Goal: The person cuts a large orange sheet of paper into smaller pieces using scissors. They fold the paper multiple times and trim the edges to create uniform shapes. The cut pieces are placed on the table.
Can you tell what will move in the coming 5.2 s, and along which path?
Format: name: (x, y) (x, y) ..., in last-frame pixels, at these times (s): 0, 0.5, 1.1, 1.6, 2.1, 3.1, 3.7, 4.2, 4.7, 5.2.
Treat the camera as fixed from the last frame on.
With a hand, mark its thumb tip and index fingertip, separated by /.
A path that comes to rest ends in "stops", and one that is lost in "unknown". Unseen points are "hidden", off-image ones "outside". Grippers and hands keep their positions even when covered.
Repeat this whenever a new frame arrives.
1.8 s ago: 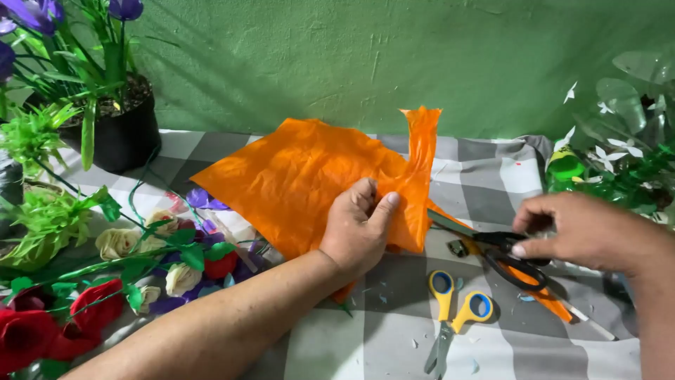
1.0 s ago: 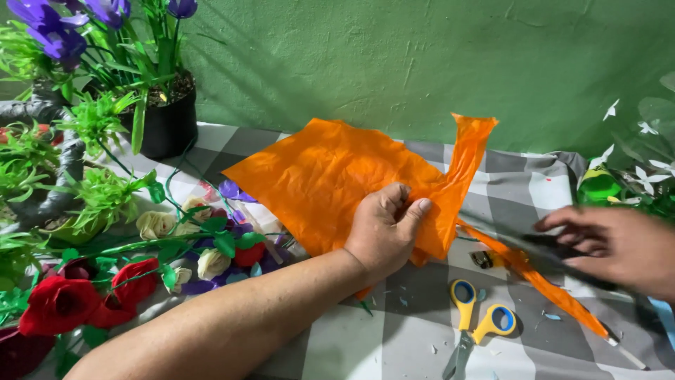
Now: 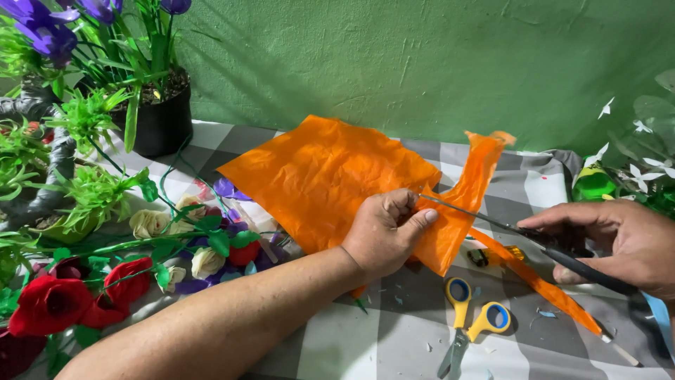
large black scissors: (538, 239) (538, 239) (523, 240) (551, 214) (559, 227) (583, 267) (583, 267) (583, 267) (583, 267) (529, 240)
small folded orange piece: (443, 236) (441, 236) (442, 241) (441, 225) (447, 226) (459, 215) (461, 240) (458, 239) (435, 217) (433, 218)
ragged orange offcut: (482, 164) (484, 173) (479, 221) (476, 262) stops
left hand: (433, 212)/(413, 225) (433, 211)/(421, 224) (437, 216)/(423, 228) (428, 204)/(408, 216) (435, 211)/(422, 220) (440, 218)/(433, 220) (447, 230)/(439, 224) (453, 236)/(434, 242) (425, 202)/(409, 211) (423, 201)/(406, 212)
right hand: (551, 278)/(521, 225) (553, 280)/(530, 228) (540, 278)/(515, 228) (561, 232)/(553, 208) (485, 236)/(483, 202) (480, 214)/(475, 206) (464, 228)/(462, 224) (460, 236)/(458, 211) (521, 230)/(518, 227) (550, 272)/(547, 248)

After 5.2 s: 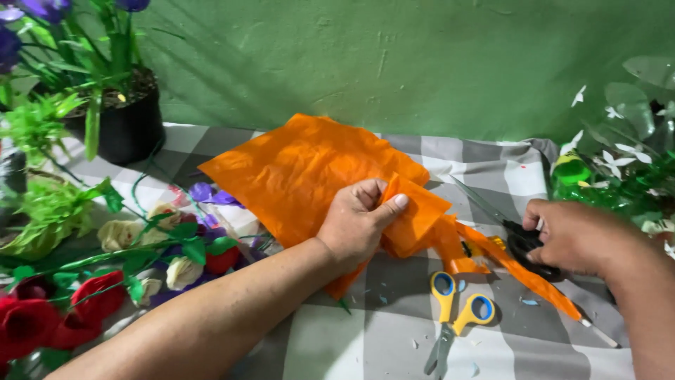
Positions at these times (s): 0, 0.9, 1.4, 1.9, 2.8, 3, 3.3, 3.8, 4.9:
large black scissors: (512, 229) (541, 232) (537, 234) (537, 230) (500, 234) (501, 231) (491, 232) (533, 193) (503, 202)
small folded orange piece: (416, 212) (403, 196) (407, 199) (400, 193) (418, 212) (417, 210) (424, 216) (430, 237) (435, 243)
long orange strip: (522, 271) (522, 271) (522, 271) (522, 271) (522, 271) (522, 271) (522, 271) (522, 271) (550, 191)
left hand: (405, 196)/(388, 208) (391, 184)/(388, 192) (396, 187)/(378, 203) (390, 182)/(380, 194) (407, 199)/(389, 209) (406, 199)/(384, 210) (412, 207)/(404, 215) (429, 232)/(412, 235) (430, 241)/(412, 246)
right hand: (533, 260)/(529, 236) (610, 275)/(549, 227) (586, 263)/(543, 230) (590, 265)/(547, 231) (551, 260)/(505, 232) (541, 259)/(504, 230) (528, 255)/(490, 235) (545, 215)/(535, 193) (557, 213)/(552, 205)

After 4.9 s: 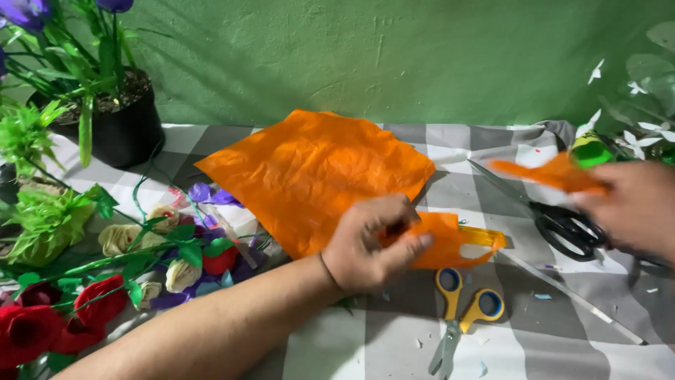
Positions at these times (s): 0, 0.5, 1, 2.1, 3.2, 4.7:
small yellow scissors: (456, 317) (456, 317) (456, 317) (456, 317) (456, 317) (554, 192)
small folded orange piece: (432, 239) (407, 195) (401, 201) (471, 236) (421, 203) (413, 192)
long orange strip: (559, 177) (609, 253) stops
ragged orange offcut: (480, 251) (473, 248) hidden hidden (525, 194) (525, 194)
left hand: (427, 237)/(409, 242) (395, 183)/(378, 198) (388, 182)/(367, 200) (428, 228)/(427, 199) (411, 199)/(391, 212) (405, 191)/(391, 204)
right hand: (571, 199)/(566, 191) (481, 269)/(476, 231) unknown

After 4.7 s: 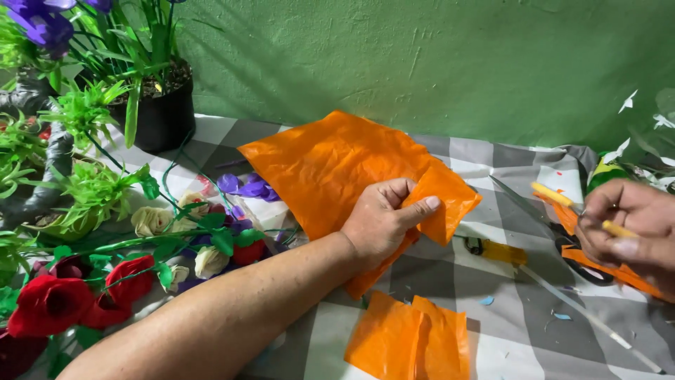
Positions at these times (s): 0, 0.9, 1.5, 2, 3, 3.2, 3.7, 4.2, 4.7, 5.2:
small yellow scissors: (585, 214) (538, 201) (517, 220) (512, 240) (513, 252) (513, 251) (512, 252) (529, 257) (512, 251) (503, 250)
small folded orange piece: (445, 202) (442, 196) (441, 192) (439, 190) (447, 203) (451, 206) (453, 215) (451, 212) (461, 236) (460, 236)
left hand: (436, 199)/(421, 211) (434, 193)/(426, 205) (432, 190)/(423, 203) (430, 189)/(422, 201) (440, 201)/(427, 213) (445, 206)/(425, 221) (449, 213)/(422, 228) (447, 210)/(414, 224) (460, 236)/(441, 242) (457, 238)/(445, 243)
right hand: (616, 244)/(590, 221) (537, 220)/(521, 199) (507, 234)/(495, 223) (552, 266)/(488, 234) (543, 286)/(486, 270) (542, 283)/(484, 269) (525, 286)/(488, 272) (569, 300)/(505, 280) (540, 285)/(483, 269) (528, 287)/(483, 271)

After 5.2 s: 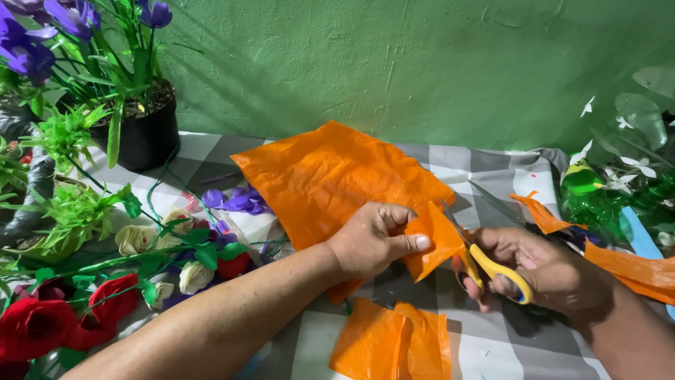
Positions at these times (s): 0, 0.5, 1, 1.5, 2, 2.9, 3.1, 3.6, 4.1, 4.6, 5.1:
small yellow scissors: (472, 251) (488, 234) hidden hidden hidden (533, 274) stops
large orange sheet: (335, 183) (335, 183) (335, 183) (335, 183) (335, 183) (335, 183) (364, 214) (370, 203) (420, 144) (413, 190) (423, 234)
small folded orange piece: (435, 240) (441, 240) (441, 233) (440, 232) (484, 282) (442, 357) stops
left hand: (432, 241)/(421, 247) (431, 238)/(422, 242) (432, 233)/(404, 238) (427, 228)/(398, 237) (405, 192)/(411, 212) (330, 156)/(297, 121) (318, 179)/(280, 136) (305, 201)/(256, 152) (321, 190)/(313, 159) (315, 186)/(324, 170) (312, 197)/(314, 182)
right hand: (496, 286)/(457, 272) (500, 269)/(480, 233) (471, 240)/(468, 207) (488, 227)/(480, 227) (501, 273)/(473, 261) (486, 214)/(486, 195) (450, 195)/(465, 169) (454, 180)/(456, 162) (523, 172)/(529, 160) (497, 202)/(476, 168) (521, 190)/(518, 172)

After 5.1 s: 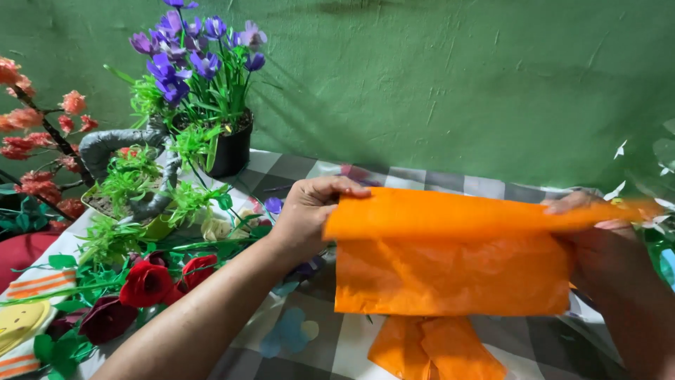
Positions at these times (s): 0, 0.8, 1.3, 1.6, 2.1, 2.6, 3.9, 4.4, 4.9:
large orange sheet: (454, 243) (452, 204) (510, 190) (540, 214) (506, 295) (482, 296) (455, 245) (450, 240) (451, 233)
left hand: (363, 207)/(366, 195) (367, 205)/(354, 197) (391, 231)/(375, 230) (399, 253)/(409, 208) (407, 254)/(396, 182) (385, 229)/(379, 227) (367, 208)/(352, 211) (359, 204)/(348, 203) (364, 207)/(350, 183)
right hand: (547, 220)/(546, 204) (583, 203)/(558, 200) (524, 227)/(505, 204) (579, 199)/(567, 173) (509, 274)/(480, 266) (483, 288)/(507, 278) (531, 249)/(547, 211) (536, 238)/(538, 231) (546, 223)/(553, 188)

